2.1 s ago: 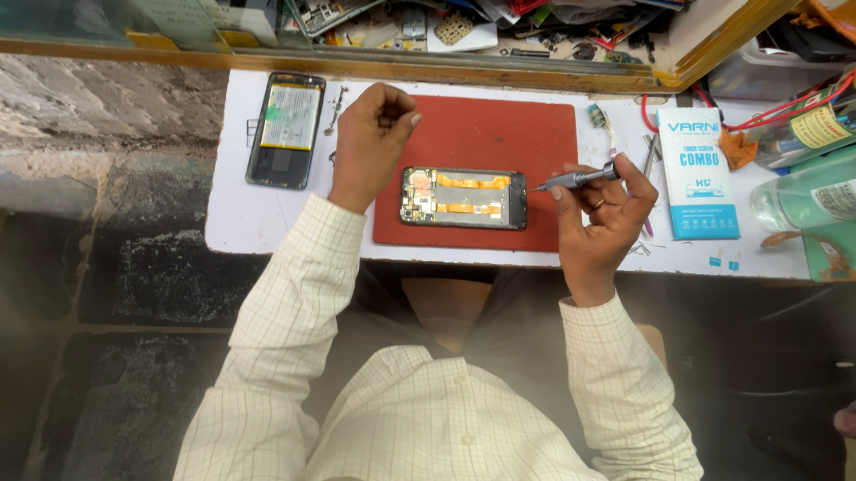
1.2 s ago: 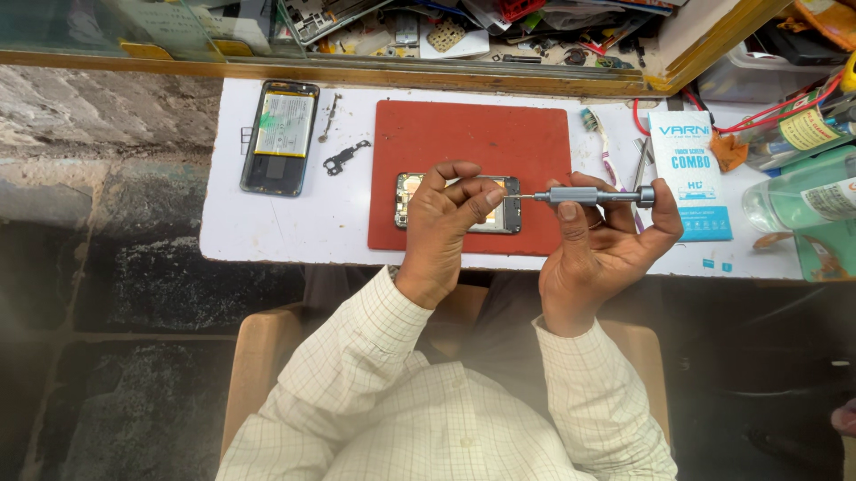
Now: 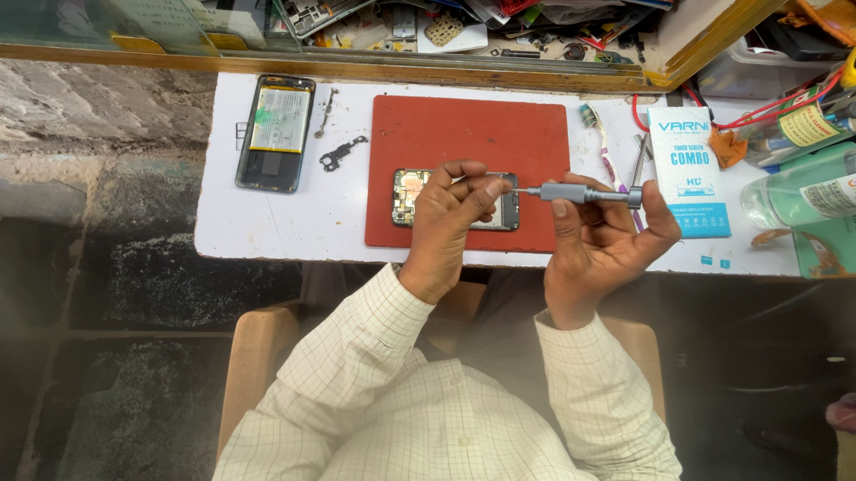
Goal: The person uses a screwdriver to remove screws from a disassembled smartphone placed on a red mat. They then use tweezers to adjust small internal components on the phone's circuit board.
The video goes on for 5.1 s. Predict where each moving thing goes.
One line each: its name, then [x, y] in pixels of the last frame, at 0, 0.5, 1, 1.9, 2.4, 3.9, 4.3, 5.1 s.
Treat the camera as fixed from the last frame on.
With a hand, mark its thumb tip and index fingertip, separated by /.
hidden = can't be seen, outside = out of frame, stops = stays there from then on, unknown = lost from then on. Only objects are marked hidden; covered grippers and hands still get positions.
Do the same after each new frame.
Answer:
grey precision screwdriver: [578, 194] [560, 166] [548, 165] [539, 163] [533, 160] [539, 160] stops
left hand: [491, 185]/[480, 169] [408, 168]/[400, 161] [403, 172]/[396, 167] [409, 183]/[402, 171] [408, 181]/[402, 171] [408, 180]/[402, 171] [404, 170]/[397, 163] [403, 117]/[385, 121]
right hand: [557, 201]/[638, 195] [544, 180]/[586, 143] [536, 179]/[569, 140] [522, 177]/[549, 134] [523, 170]/[542, 135] [519, 175]/[555, 132] [522, 170]/[554, 132] [529, 168]/[559, 128]

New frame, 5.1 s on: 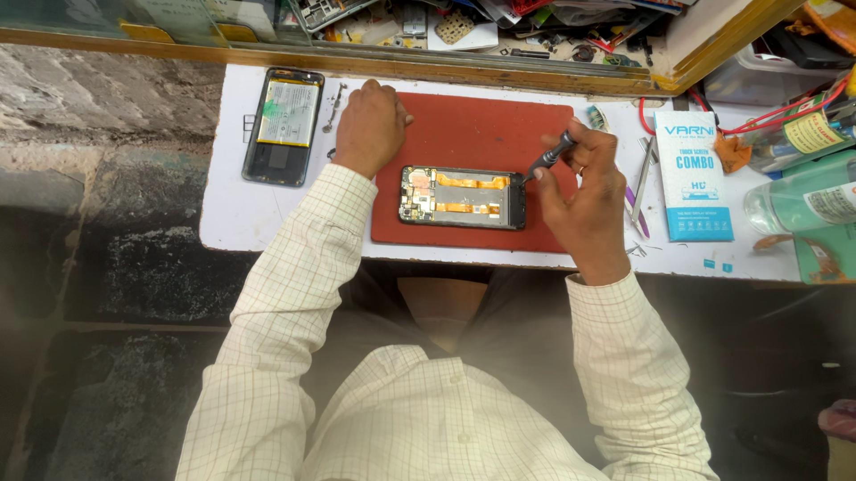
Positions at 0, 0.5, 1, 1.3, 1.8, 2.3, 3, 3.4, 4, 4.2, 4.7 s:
grey precision screwdriver: [551, 155] [543, 153] [585, 162] [573, 182] [567, 186] [557, 184] [574, 173] [563, 174] [564, 185] [560, 186] [550, 194]
left hand: [410, 114]/[392, 117] [420, 151]/[412, 149] [464, 192]/[451, 179] [489, 205]/[476, 186] [487, 200]/[473, 183] [490, 205]/[478, 189] [458, 161]/[458, 148] [468, 168]/[457, 140] [472, 174]/[465, 142] stops
right hand: [536, 168]/[569, 129] [525, 173]/[567, 112] [565, 172]/[646, 149] [554, 191]/[632, 164] [550, 192]/[621, 176] [542, 196]/[611, 167] [558, 182]/[630, 163] [547, 184]/[622, 169] [545, 194]/[628, 188] [541, 197]/[623, 191] [532, 202]/[612, 203]

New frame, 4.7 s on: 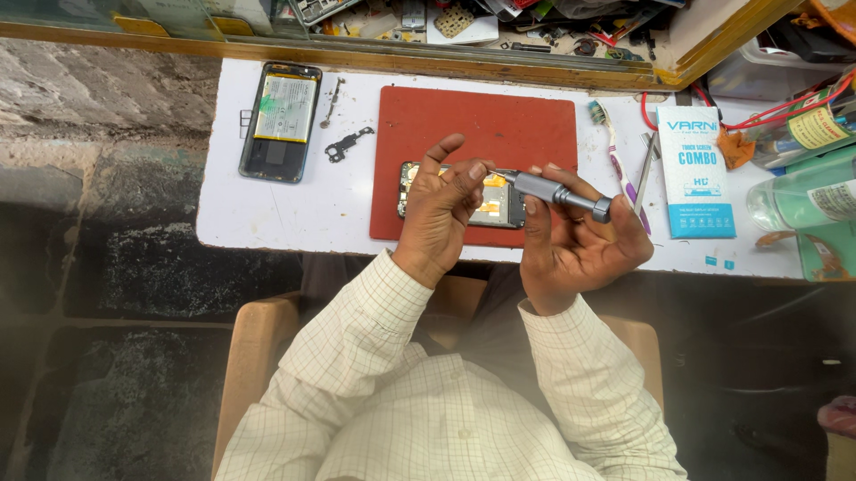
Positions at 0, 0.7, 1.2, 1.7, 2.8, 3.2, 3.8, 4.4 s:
grey precision screwdriver: [550, 191] [565, 175] [589, 156] [569, 151] [551, 149] [548, 149] stops
left hand: [477, 170]/[461, 139] [456, 156]/[465, 141] [431, 220]/[413, 158] [425, 231]/[409, 163] stops
right hand: [531, 199]/[613, 200] [547, 183]/[625, 177] [574, 167]/[640, 141] [557, 163]/[601, 124] [543, 161]/[573, 122] [529, 164]/[557, 126] stops

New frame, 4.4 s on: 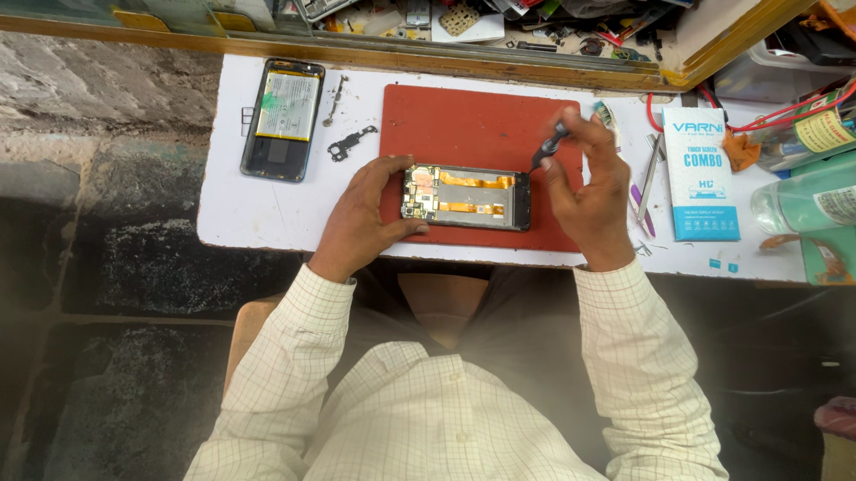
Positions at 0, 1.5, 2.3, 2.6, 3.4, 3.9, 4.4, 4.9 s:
grey precision screwdriver: [548, 147] [543, 151] [548, 153] [545, 153] [608, 178] [607, 183] [628, 189] [595, 200]
left hand: [426, 232]/[408, 162] [427, 232]/[409, 164] [425, 232]/[407, 169] [426, 231]/[406, 183] [397, 126]/[386, 124] [400, 119]/[392, 123] [455, 178]/[456, 180] [506, 201]/[510, 205]
right hand: [536, 164]/[565, 122] [530, 167]/[571, 113] [540, 170]/[565, 124] [544, 165]/[557, 120] [588, 186]/[655, 171] [589, 191]/[652, 177] [610, 195]/[694, 183] [575, 207]/[665, 192]

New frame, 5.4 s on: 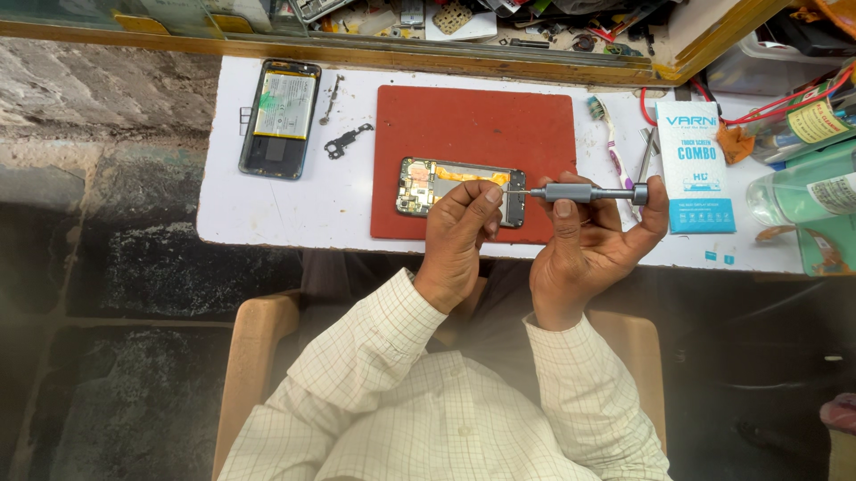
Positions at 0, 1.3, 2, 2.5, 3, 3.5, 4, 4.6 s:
grey precision screwdriver: [580, 192] [577, 195] [551, 201] [546, 204] [543, 205] [540, 206] stops
left hand: [493, 190]/[499, 199] [450, 204]/[439, 171] [418, 226]/[408, 160] [420, 235]/[410, 157] [410, 252]/[411, 158] [411, 250]/[410, 158] [412, 235]/[408, 159] [409, 225]/[407, 160]
right hand: [560, 201]/[649, 186] [558, 207]/[628, 178] [536, 220]/[574, 177] [534, 221]/[568, 179] [530, 221]/[564, 180] [532, 221]/[564, 184] [526, 214]/[550, 181] [519, 219]/[546, 180]

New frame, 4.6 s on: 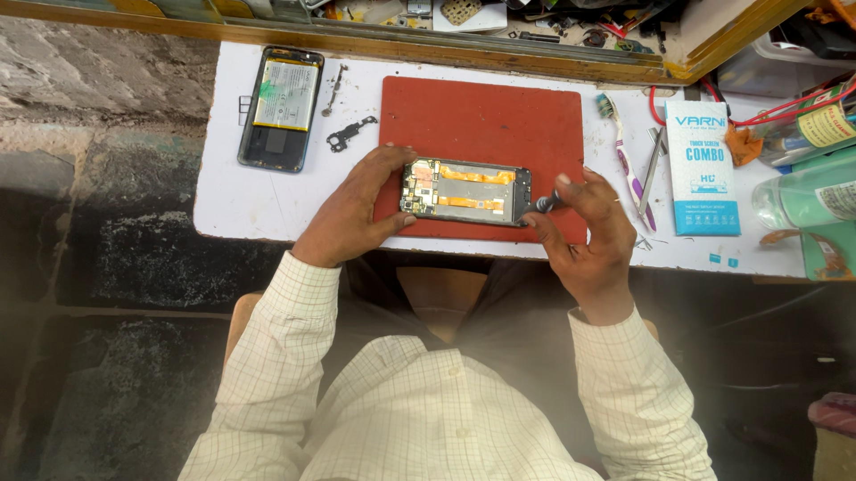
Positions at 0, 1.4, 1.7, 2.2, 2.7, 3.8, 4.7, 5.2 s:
grey precision screwdriver: [544, 203] [538, 202] [545, 207] [539, 203] [538, 205] [541, 201] [589, 208] [590, 208]
left hand: [412, 222]/[411, 154] [410, 222]/[409, 155] [409, 222]/[409, 155] [410, 222]/[408, 155] [410, 221]/[411, 156] [408, 209]/[404, 151] [398, 103]/[389, 103] [396, 111]/[387, 108]
right hand: [526, 218]/[557, 179] [526, 227]/[560, 183] [522, 216]/[562, 182] [524, 213]/[556, 177] [537, 214]/[553, 176] [527, 213]/[560, 176] [572, 219]/[629, 191] [575, 218]/[631, 190]

